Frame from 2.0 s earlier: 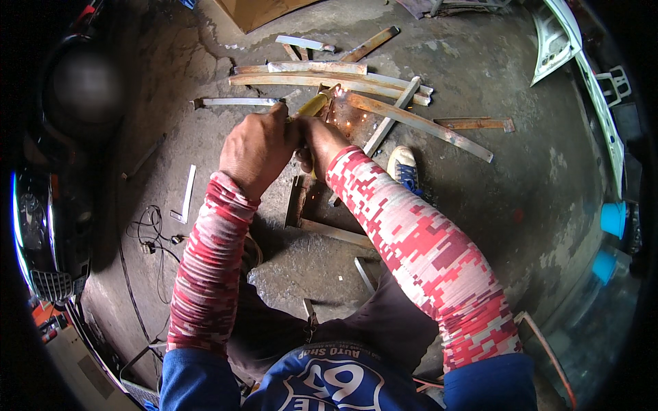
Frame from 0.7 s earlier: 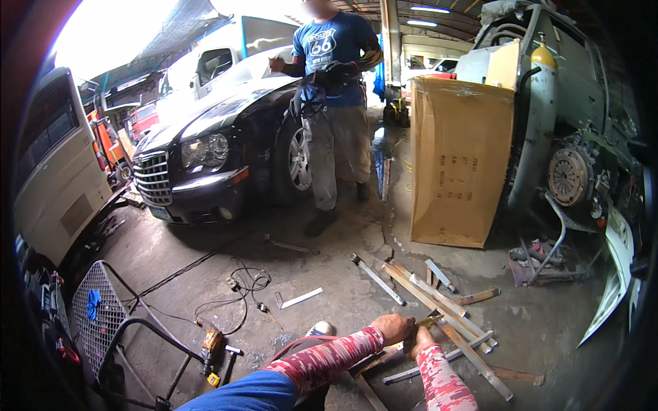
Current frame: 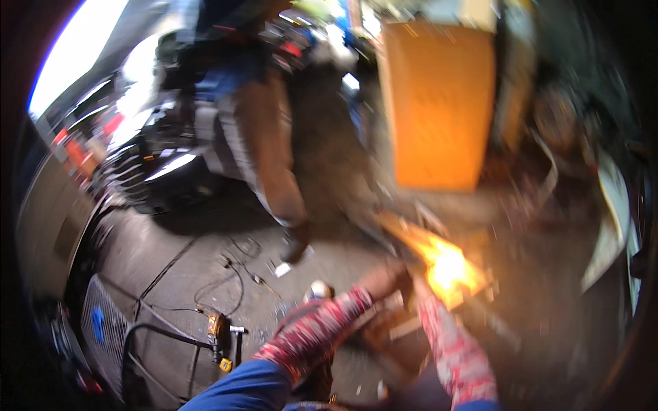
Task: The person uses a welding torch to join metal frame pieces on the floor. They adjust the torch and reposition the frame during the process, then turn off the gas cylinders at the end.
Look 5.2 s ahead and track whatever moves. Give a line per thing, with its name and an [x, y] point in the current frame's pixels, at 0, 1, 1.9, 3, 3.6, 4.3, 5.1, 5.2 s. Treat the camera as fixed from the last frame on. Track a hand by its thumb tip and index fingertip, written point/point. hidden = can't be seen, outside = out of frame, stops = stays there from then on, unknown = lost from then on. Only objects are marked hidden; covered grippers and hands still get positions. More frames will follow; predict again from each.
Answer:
left hand: [404, 282]/[409, 273] [415, 276]/[406, 271] stops
right hand: [403, 267]/[401, 273] [412, 273]/[410, 278] [412, 273]/[409, 279] [416, 274]/[412, 279] [415, 275]/[412, 280] [418, 273]/[411, 278] [413, 275]/[408, 277] [413, 275]/[408, 277]

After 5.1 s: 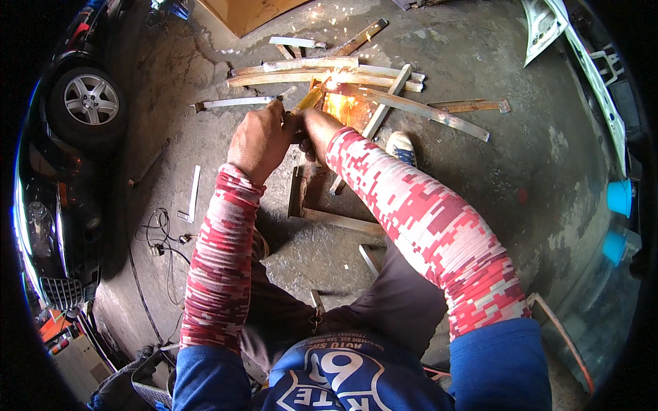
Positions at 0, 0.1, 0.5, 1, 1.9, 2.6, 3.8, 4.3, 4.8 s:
left hand: [295, 119]/[279, 120] [295, 119]/[279, 120] [294, 120]/[278, 120] [296, 119]/[277, 121] [306, 114]/[295, 116] stops
right hand: [292, 117]/[288, 124] [292, 117]/[288, 124] [292, 116]/[287, 124] [295, 114]/[286, 125] [311, 104]/[309, 119] [303, 111]/[302, 122] stops

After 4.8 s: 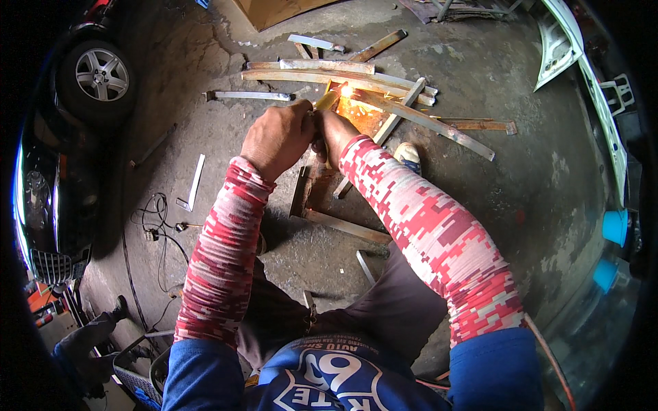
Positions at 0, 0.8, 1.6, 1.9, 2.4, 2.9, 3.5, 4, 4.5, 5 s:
left hand: [311, 119]/[306, 113] [309, 118]/[305, 113] [311, 118]/[294, 116] [312, 118]/[293, 116] [311, 119]/[291, 117] [310, 117]/[302, 116] [312, 116]/[298, 115] [308, 116]/[294, 116] [310, 116]/[298, 115] [305, 119]/[308, 113]

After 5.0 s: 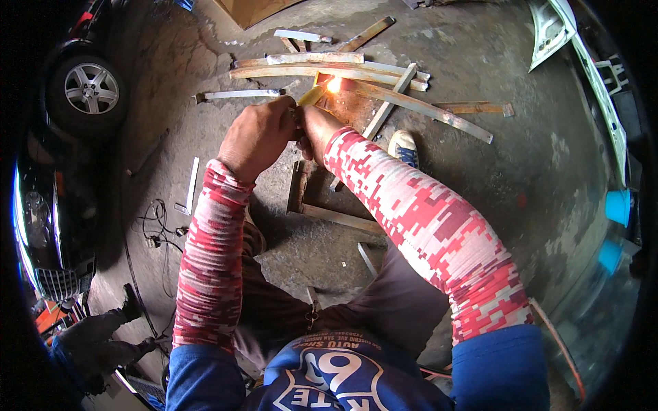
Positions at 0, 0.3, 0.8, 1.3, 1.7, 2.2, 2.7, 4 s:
left hand: [291, 116]/[295, 109] [290, 113]/[292, 105] [277, 115]/[288, 98] [268, 115]/[277, 102] [277, 112]/[285, 103] [282, 111]/[288, 104] [284, 110]/[289, 103] [287, 115]/[279, 110]
right hand: [292, 111]/[288, 119] [292, 107]/[284, 115] [284, 106]/[276, 114] [280, 108]/[270, 116] [286, 108]/[277, 115] [288, 109]/[280, 115] stops

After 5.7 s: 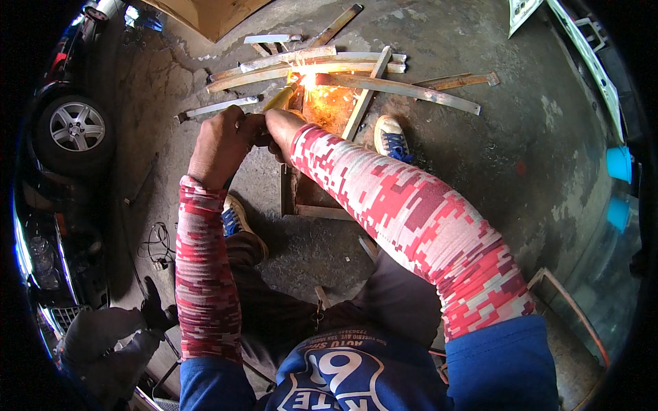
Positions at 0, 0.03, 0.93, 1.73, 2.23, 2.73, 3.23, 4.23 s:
brass welding torch: [277, 100] [277, 96] [277, 95] [277, 94] [277, 95] [276, 96] [275, 92] [219, 68]
left hand: [252, 119]/[244, 125] [253, 117]/[244, 124] [253, 114]/[245, 117] [252, 117]/[244, 117] [255, 114]/[245, 120] [256, 115]/[254, 110] [256, 113]/[257, 107] [213, 110]/[195, 95]
right hand: [262, 119]/[249, 127] [261, 118]/[249, 126] [264, 117]/[251, 124] [263, 112]/[249, 118] [265, 114]/[256, 121] [263, 112]/[258, 121] [265, 106]/[261, 118] [228, 113]/[231, 122]

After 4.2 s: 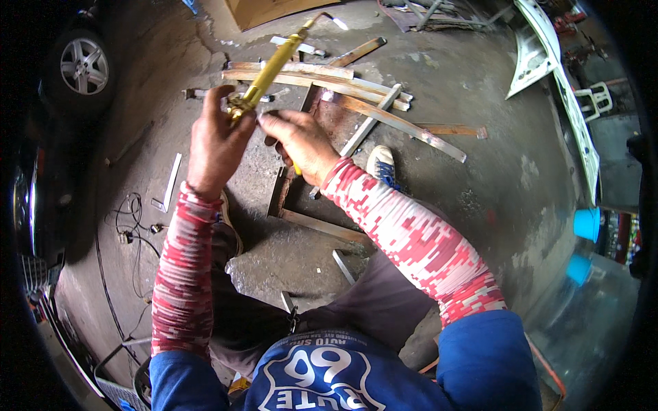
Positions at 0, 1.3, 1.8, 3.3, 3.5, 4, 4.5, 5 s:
brass welding torch: [267, 75] [304, 89] [298, 95] [293, 98] stops
yellow-handled hand tool: [296, 167] [298, 140] [290, 140] [307, 154] stops
left hand: [250, 115]/[234, 93] [278, 102]/[280, 91] [278, 111]/[279, 101] [282, 118]/[277, 114] [281, 118]/[274, 115] [279, 117]/[273, 116] stops
right hand: [265, 124]/[262, 132] [291, 96]/[277, 113] [294, 100]/[283, 118] [293, 111]/[289, 124] [291, 115]/[284, 123] [288, 114]/[280, 120] [289, 112]/[287, 124] [289, 116]/[285, 125]

